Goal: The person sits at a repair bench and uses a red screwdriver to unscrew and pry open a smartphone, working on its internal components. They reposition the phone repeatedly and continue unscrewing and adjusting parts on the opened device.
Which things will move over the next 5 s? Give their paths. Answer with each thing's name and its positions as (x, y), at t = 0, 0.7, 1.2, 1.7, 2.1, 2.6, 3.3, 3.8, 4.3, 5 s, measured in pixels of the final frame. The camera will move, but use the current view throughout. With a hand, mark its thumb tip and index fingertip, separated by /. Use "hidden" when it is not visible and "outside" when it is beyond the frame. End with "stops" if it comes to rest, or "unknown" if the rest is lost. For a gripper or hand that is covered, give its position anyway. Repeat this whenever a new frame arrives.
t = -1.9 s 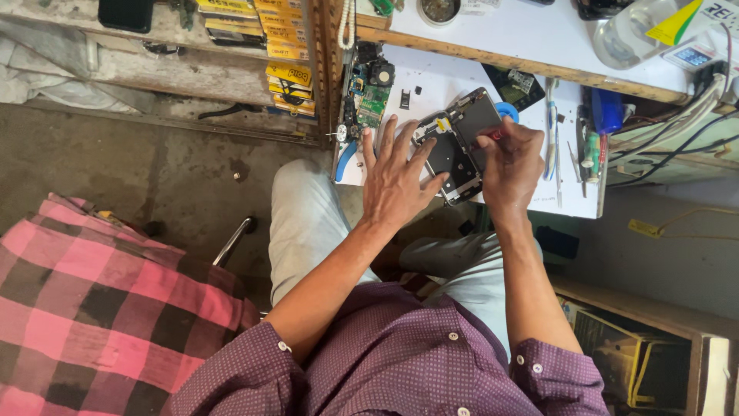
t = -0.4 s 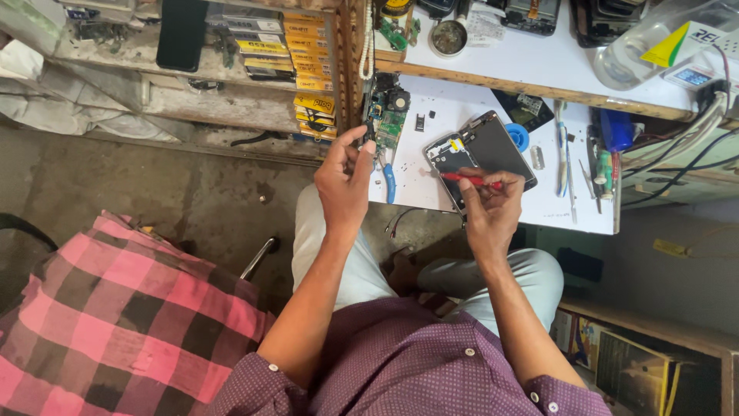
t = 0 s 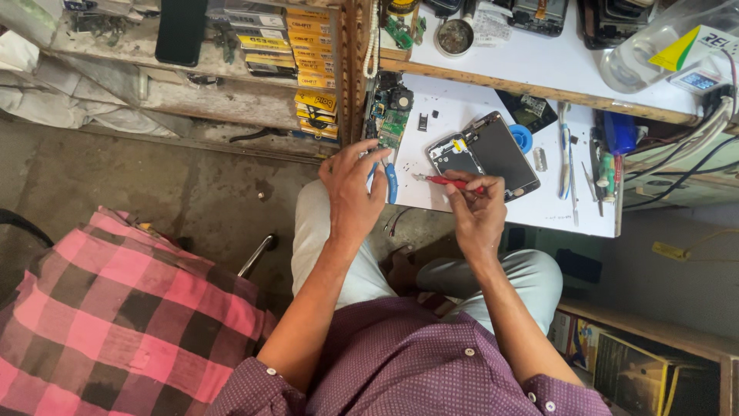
red screwdriver: (455, 184) (460, 177) (481, 182) (482, 186) (488, 185) (488, 184) (486, 188) (488, 195) (499, 200) (527, 158)
left hand: (380, 170)/(386, 151) (391, 177)/(391, 159) (429, 190)/(425, 176) (430, 186)/(428, 179) (418, 186)/(415, 183) (438, 183)/(436, 171) (434, 187)/(432, 182) (437, 196)/(434, 191) (444, 209)/(441, 202) (463, 186)/(436, 126)
right hand: (451, 189)/(470, 186) (460, 182)/(482, 179) (487, 181)/(507, 178) (486, 183)/(505, 181) (493, 184)/(513, 181) (495, 184)/(512, 180) (495, 188)/(513, 184) (493, 193)/(513, 188) (502, 198)/(521, 193) (526, 157)/(561, 137)

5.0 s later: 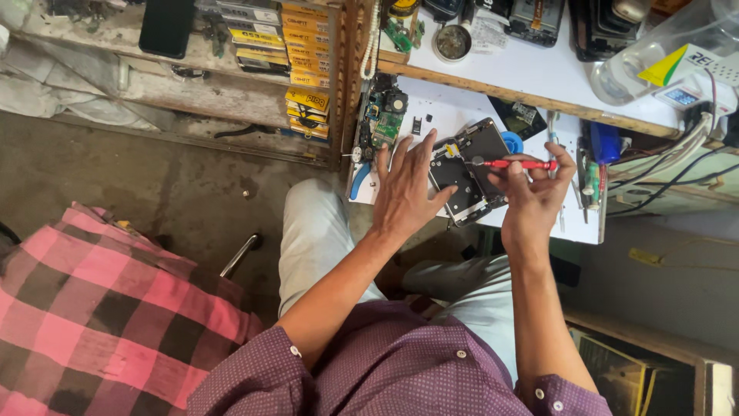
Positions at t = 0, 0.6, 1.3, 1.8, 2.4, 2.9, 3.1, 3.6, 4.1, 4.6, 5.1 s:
red screwdriver: (516, 164) (474, 143) (457, 144) (447, 144) (438, 140) (438, 140) (438, 141) (433, 141) (430, 140) (429, 141) (446, 136)
left hand: (453, 191)/(429, 129) (453, 196)/(409, 121) (452, 195)/(409, 122) (449, 194)/(407, 124) (444, 194)/(405, 122) (439, 189)/(405, 123) (436, 188)/(405, 124) (431, 185)/(405, 127) (426, 185)/(403, 128) (427, 180)/(407, 129) (420, 186)/(401, 125)
right hand: (515, 163)/(548, 145) (465, 151)/(493, 125) (446, 153)/(467, 128) (434, 148)/(456, 127) (432, 146)/(443, 125) (433, 148)/(444, 125) (431, 143)/(445, 124) (430, 146)/(436, 125) (429, 144)/(437, 123) (429, 144)/(435, 129) (438, 140)/(462, 116)

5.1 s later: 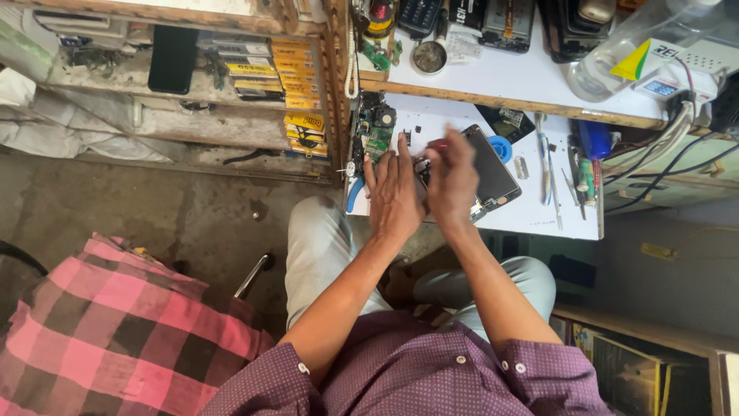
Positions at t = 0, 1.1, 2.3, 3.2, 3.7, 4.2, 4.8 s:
red screwdriver: (439, 144) (483, 175) (475, 182) (485, 184) (484, 185) (484, 191) (498, 190)
left hand: (419, 195)/(395, 138) (436, 192)/(433, 177) (432, 196)/(430, 192) (426, 195)/(429, 189) (425, 196)/(427, 190) (425, 198)/(426, 192) (428, 196)/(420, 171)
right hand: (431, 149)/(452, 125) (487, 172)/(513, 155) (474, 180)/(499, 163) (483, 183)/(513, 165) (482, 183)/(510, 168) (480, 191)/(506, 173) (496, 188)/(527, 173)

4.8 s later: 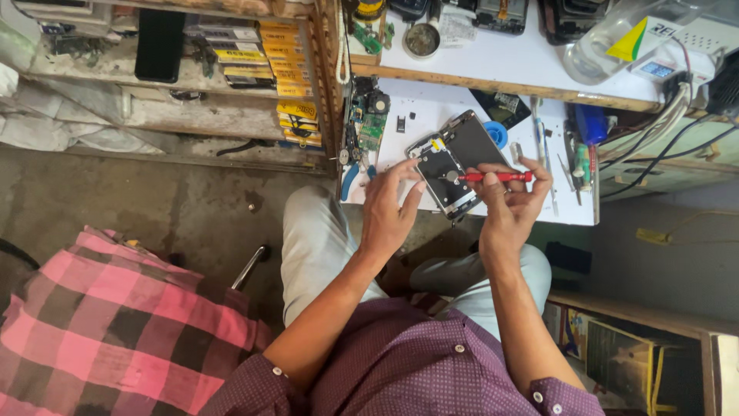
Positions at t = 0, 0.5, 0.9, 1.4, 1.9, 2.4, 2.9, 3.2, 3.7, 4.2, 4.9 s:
red screwdriver: (493, 177) (508, 150) (496, 128) (471, 136) (461, 139) (455, 141) (449, 140) (448, 138) (443, 136) (443, 138) (441, 143)
left hand: (423, 184)/(414, 159) (441, 193)/(415, 149) (445, 196)/(415, 150) (445, 200)/(414, 149) stops
right hand: (491, 175)/(523, 159) (506, 146)/(539, 127) (489, 130)/(530, 100) (465, 142)/(492, 113) (454, 146)/(473, 120) (450, 147)/(471, 121) (442, 144)/(460, 121) (438, 140)/(458, 120) (437, 141)/(449, 120) (436, 142)/(447, 120) (431, 144)/(445, 125)

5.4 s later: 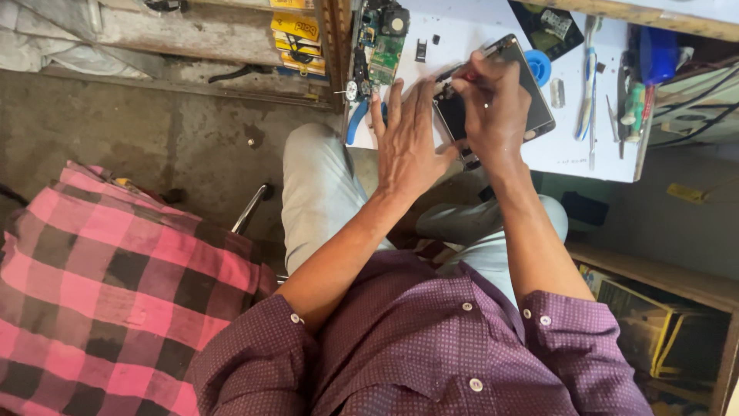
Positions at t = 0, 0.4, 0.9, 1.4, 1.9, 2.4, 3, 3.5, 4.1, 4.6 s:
red screwdriver: (468, 76) (470, 70) (502, 66) (513, 70) (511, 76) (526, 63) (540, 53) (541, 51) (537, 54) (509, 61)
left hand: (458, 145)/(425, 78) (458, 148)/(427, 81) (462, 143)/(425, 76) (445, 125)/(423, 78) (430, 126)/(422, 96) (447, 137)/(437, 105) (451, 144)/(441, 112) stops
right hand: (457, 80)/(478, 58) (462, 76)/(479, 46) (493, 71)/(538, 38) (508, 71)/(555, 42) (509, 75)/(553, 45) (520, 67)/(570, 44) (533, 55)/(587, 34) (535, 55)/(588, 30) (531, 55)/(581, 32) (508, 67)/(545, 39)

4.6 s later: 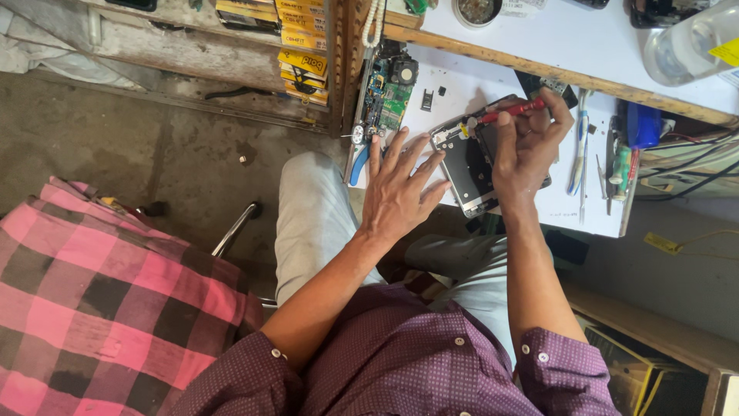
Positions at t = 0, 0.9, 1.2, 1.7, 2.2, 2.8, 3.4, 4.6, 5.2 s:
red screwdriver: (507, 112) (493, 112) (490, 109) (490, 106) (491, 106) (523, 115) (498, 138) (471, 157) (499, 175)
left hand: (448, 186)/(439, 154) (448, 185)/(439, 153) (448, 185)/(439, 153) (448, 185)/(440, 153) (448, 183)/(440, 152) (448, 179)/(439, 144) (428, 157)/(425, 152) (390, 156)/(387, 147) (427, 178)/(435, 173)
right hand: (505, 117)/(542, 96) (483, 114)/(513, 92) (485, 111)/(507, 90) (483, 107)/(505, 92) (478, 104)/(505, 88) (519, 112)/(561, 92) (499, 133)/(535, 113) (471, 156)/(498, 149) (507, 173)/(534, 169)

